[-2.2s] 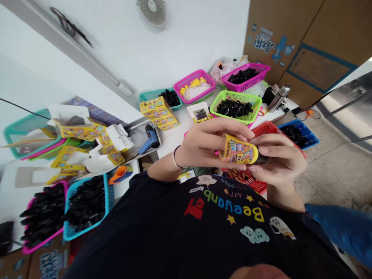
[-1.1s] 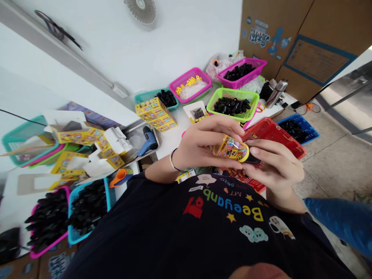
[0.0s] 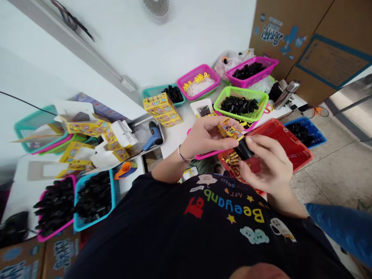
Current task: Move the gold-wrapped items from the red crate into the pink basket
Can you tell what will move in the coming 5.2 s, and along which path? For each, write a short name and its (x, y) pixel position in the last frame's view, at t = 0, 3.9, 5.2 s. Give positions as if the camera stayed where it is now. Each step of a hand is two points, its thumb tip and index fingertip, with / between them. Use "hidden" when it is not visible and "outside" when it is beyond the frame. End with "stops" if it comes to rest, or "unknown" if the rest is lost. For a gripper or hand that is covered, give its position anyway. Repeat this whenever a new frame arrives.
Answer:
gold-wrapped canister with black end: (234, 133) (243, 157) hidden
left hand: (241, 147)/(242, 134) (251, 183)/(285, 151) (224, 140)/(222, 140)
right hand: (239, 159)/(245, 142) (243, 159)/(242, 145) (231, 140)/(230, 136)

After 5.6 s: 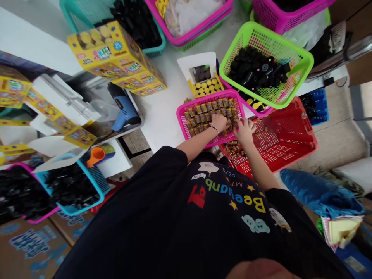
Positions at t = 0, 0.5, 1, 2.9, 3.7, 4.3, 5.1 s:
gold-wrapped canister with yellow cap: hidden (241, 131) (295, 189) (292, 248) (233, 153) hidden hidden
left hand: (229, 125)/(223, 122) (244, 121)/(235, 128) (306, 211)/(300, 181) (294, 269)/(314, 245) (238, 150)/(232, 141) (226, 134)/(226, 129) (251, 153)/(248, 137)
right hand: (235, 127)/(235, 121) (237, 134)/(242, 122) (267, 189)/(312, 173) (291, 244)/outside (229, 156)/(227, 147) (233, 124)/(231, 114) (244, 165)/(253, 147)

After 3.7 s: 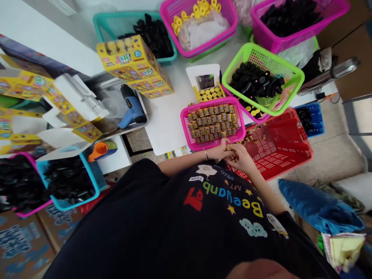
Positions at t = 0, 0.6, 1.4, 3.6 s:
gold-wrapped canister with yellow cap: hidden hidden (247, 155) (259, 201)
left hand: (235, 152)/(231, 144) (225, 138)/(225, 134) (246, 148)/(245, 136) (270, 238)/(279, 197)
right hand: (227, 157)/(226, 149) (232, 129)/(231, 120) (240, 162)/(248, 144) (253, 200)/(256, 196)

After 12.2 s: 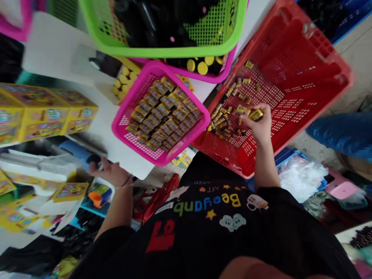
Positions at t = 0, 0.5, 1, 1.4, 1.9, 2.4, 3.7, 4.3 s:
gold-wrapped canister with yellow cap: (243, 112) (210, 184) (175, 119) hidden hidden hidden hidden hidden
gold-wrapped canister with yellow cap: (256, 115) (231, 188) (250, 166) (251, 167) (254, 172) (250, 175) (254, 266) outside
left hand: (125, 156)/(105, 151) (215, 192)/(218, 159) (179, 123)/(178, 117) (175, 115)/(172, 107) (182, 121)/(179, 107) (179, 120)/(173, 106) outside/(264, 223) unknown
right hand: (240, 116)/(254, 110) (214, 198)/(216, 190) (239, 169)/(243, 160) (239, 170)/(244, 160) (241, 175)/(245, 165) (237, 177)/(241, 167) unknown

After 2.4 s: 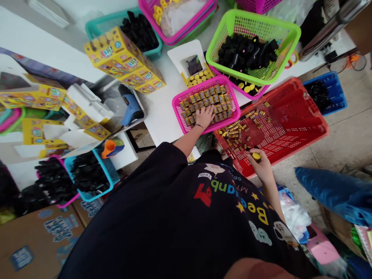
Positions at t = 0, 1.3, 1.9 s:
gold-wrapped canister with yellow cap: (256, 157) (267, 152) (238, 142)
left hand: (214, 114)/(212, 105) (267, 166)/(274, 137) (256, 169)/(252, 126)
right hand: (247, 155)/(250, 152) (259, 168)/(300, 143) (236, 155)/(252, 138)

